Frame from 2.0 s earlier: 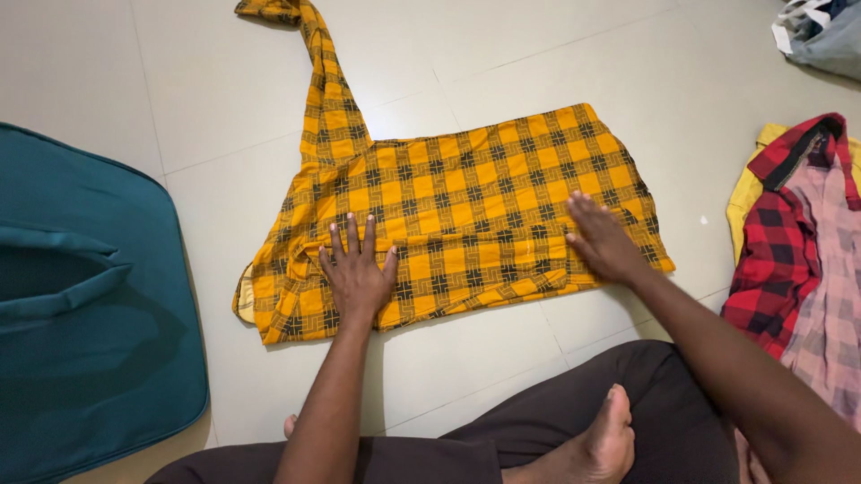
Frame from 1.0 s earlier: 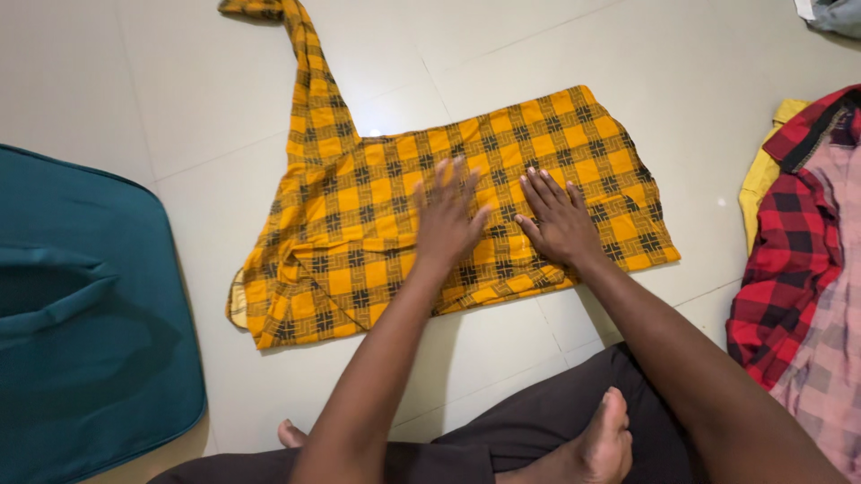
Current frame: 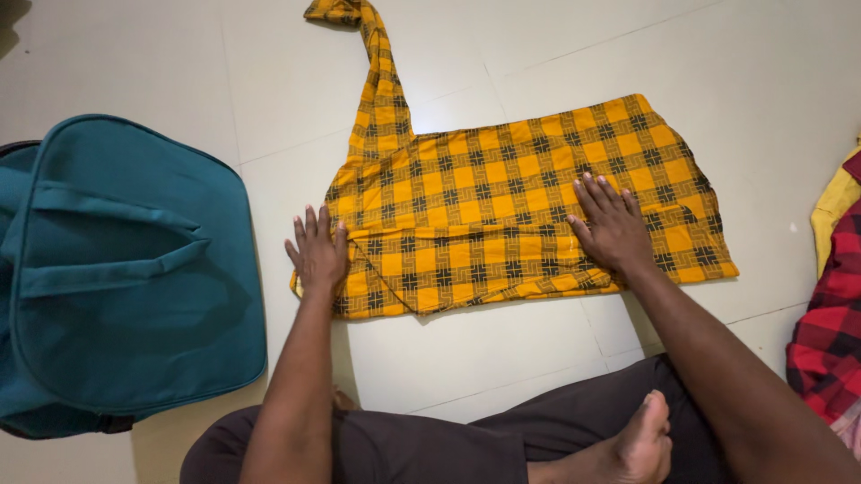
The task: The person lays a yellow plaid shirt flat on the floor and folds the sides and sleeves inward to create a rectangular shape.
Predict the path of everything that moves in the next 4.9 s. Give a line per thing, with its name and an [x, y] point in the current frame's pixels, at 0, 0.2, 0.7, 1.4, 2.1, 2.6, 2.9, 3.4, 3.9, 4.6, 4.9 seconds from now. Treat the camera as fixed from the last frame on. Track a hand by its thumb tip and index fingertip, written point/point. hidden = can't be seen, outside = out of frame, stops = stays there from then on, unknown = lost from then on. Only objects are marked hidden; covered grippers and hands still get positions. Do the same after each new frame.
left hand: [342, 225]/[322, 203] [330, 214]/[309, 205] [340, 198]/[328, 202] [336, 186]/[319, 170] [372, 249]/[346, 225] [375, 249]/[348, 226] [376, 249]/[349, 225] [420, 274]/[407, 263] [428, 303]/[400, 283] [414, 255]/[405, 237] [431, 243]/[427, 231]
right hand: [572, 219]/[579, 183] [576, 221]/[582, 185] [584, 223]/[595, 189] [578, 220]/[586, 186] [577, 222]/[585, 189] [527, 256]/[528, 218] [574, 232]/[584, 197] [576, 232]/[584, 198] [552, 248]/[556, 227] [538, 243]/[539, 228] [535, 240]/[533, 222]

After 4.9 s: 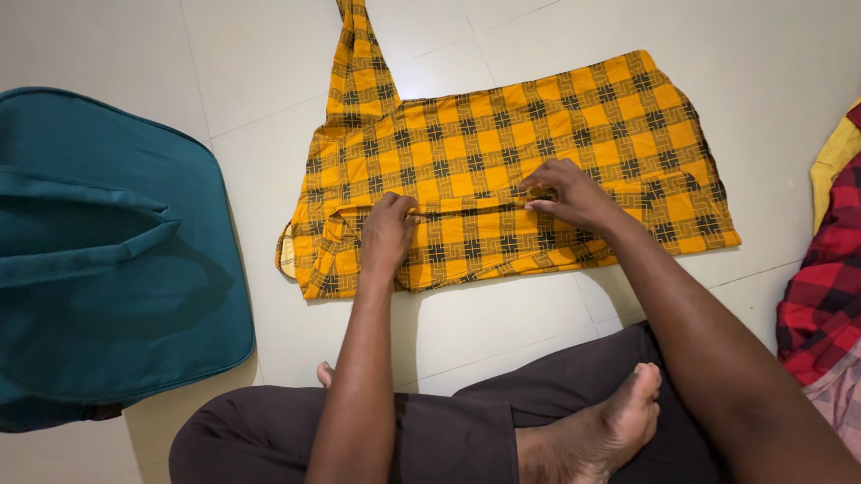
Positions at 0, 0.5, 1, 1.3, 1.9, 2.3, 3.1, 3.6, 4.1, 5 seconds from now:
left hand: [417, 217]/[412, 204] [408, 211]/[405, 207] [409, 214]/[408, 210] [411, 215]/[406, 208] [399, 206]/[401, 204] [426, 211]/[422, 196] [452, 233]/[422, 195] [448, 240]/[420, 202] stops
right hand: [527, 209]/[524, 190] [519, 203]/[523, 200] [517, 204]/[524, 203] [516, 204]/[523, 202] [517, 201]/[522, 201] [506, 208]/[502, 186] [497, 230]/[485, 194] [502, 227]/[495, 188] [611, 168]/[629, 134] [520, 224]/[527, 179]

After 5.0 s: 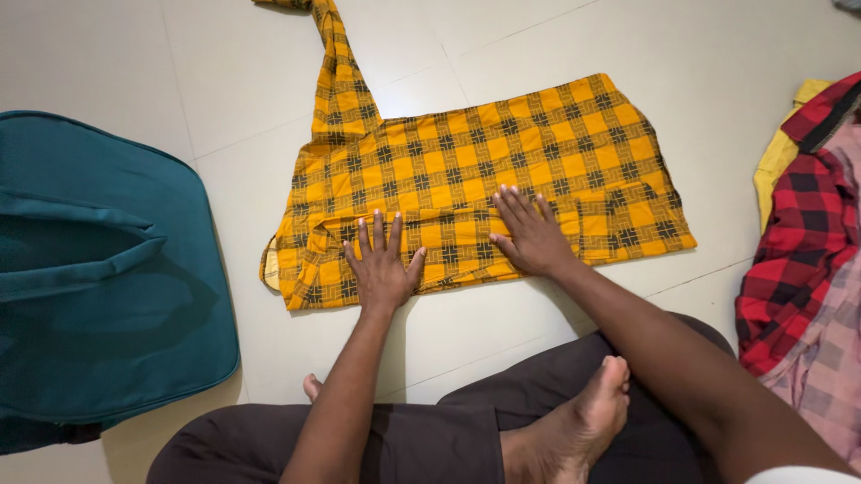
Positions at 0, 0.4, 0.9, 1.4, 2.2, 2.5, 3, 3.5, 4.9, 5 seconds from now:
yellow plaid shirt: [471, 199] [471, 199] [471, 199] [471, 199] [471, 196] [472, 199] [483, 212] [475, 212] [479, 227] [478, 228]
left hand: [422, 250]/[395, 215] [422, 253]/[395, 218] [379, 269]/[357, 233] [396, 228]/[374, 197] [324, 177]/[304, 167] [340, 142]/[313, 146] [340, 220]/[326, 220] [335, 209]/[331, 216] [337, 242]/[339, 244] [328, 239]/[331, 238]
right hand: [493, 229]/[498, 189] [522, 211]/[531, 176] [578, 188]/[595, 178] [513, 190]/[522, 157] [509, 189]/[516, 158] [509, 190]/[515, 158] [521, 184]/[524, 163] [526, 114]/[525, 97] [664, 183]/[651, 178] [667, 183]/[654, 177]

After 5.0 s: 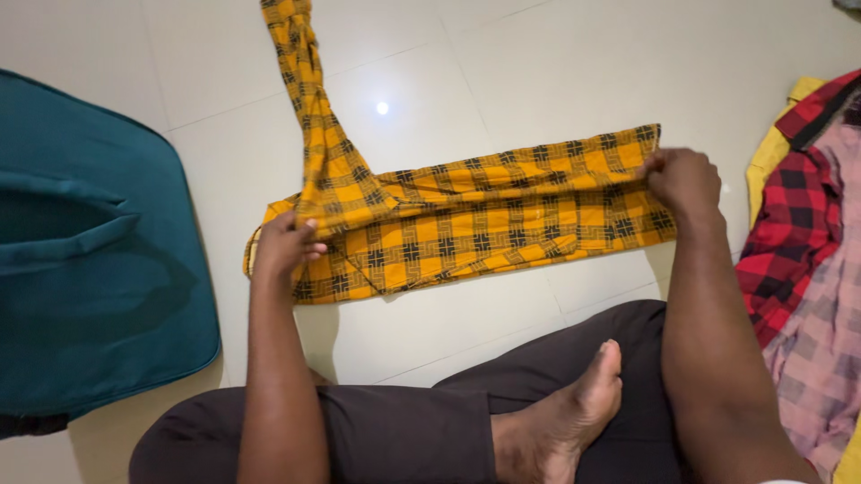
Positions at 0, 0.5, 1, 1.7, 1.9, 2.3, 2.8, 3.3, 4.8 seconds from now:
left hand: [313, 219]/[315, 218] [323, 257]/[311, 242] [321, 262]/[306, 247] [324, 266]/[315, 268] [324, 266]/[314, 267] [326, 241]/[305, 241] [323, 206]/[318, 186] [341, 265]/[358, 244] [343, 231]/[330, 224]
right hand: [656, 176]/[643, 170] [644, 199]/[641, 200] [642, 204]/[648, 195] [645, 207]/[658, 188] [641, 210]/[653, 193] [632, 195]/[650, 188] [511, 196]/[515, 187] [362, 190]/[341, 185] [591, 184]/[596, 166]

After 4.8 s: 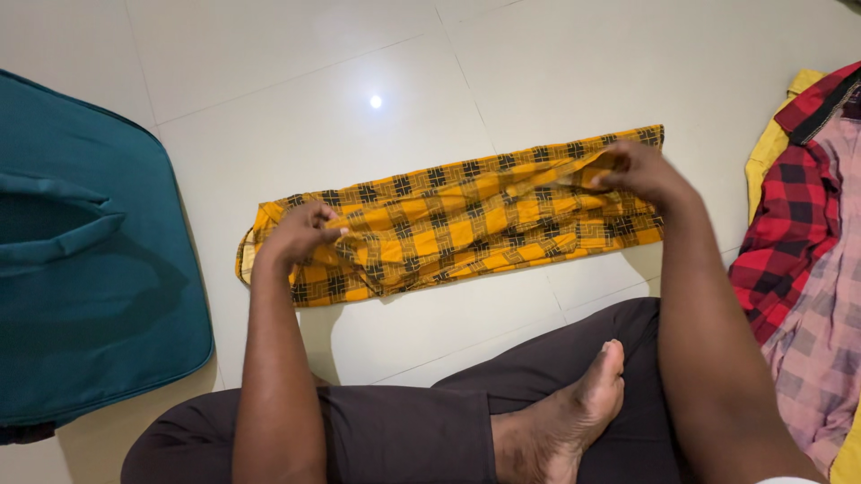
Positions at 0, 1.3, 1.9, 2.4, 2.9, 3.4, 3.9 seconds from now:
left hand: [347, 232]/[333, 224] [345, 234]/[334, 240] [352, 236]/[335, 245] [353, 262]/[342, 259] [385, 274]/[381, 261] [414, 282]/[408, 272] [347, 243]/[326, 230]
right hand: [600, 178]/[605, 160] [629, 111]/[623, 101] [590, 164]/[616, 142] [613, 167]/[651, 110] [604, 187]/[611, 139] [605, 183]/[599, 142] [593, 161]/[596, 161]

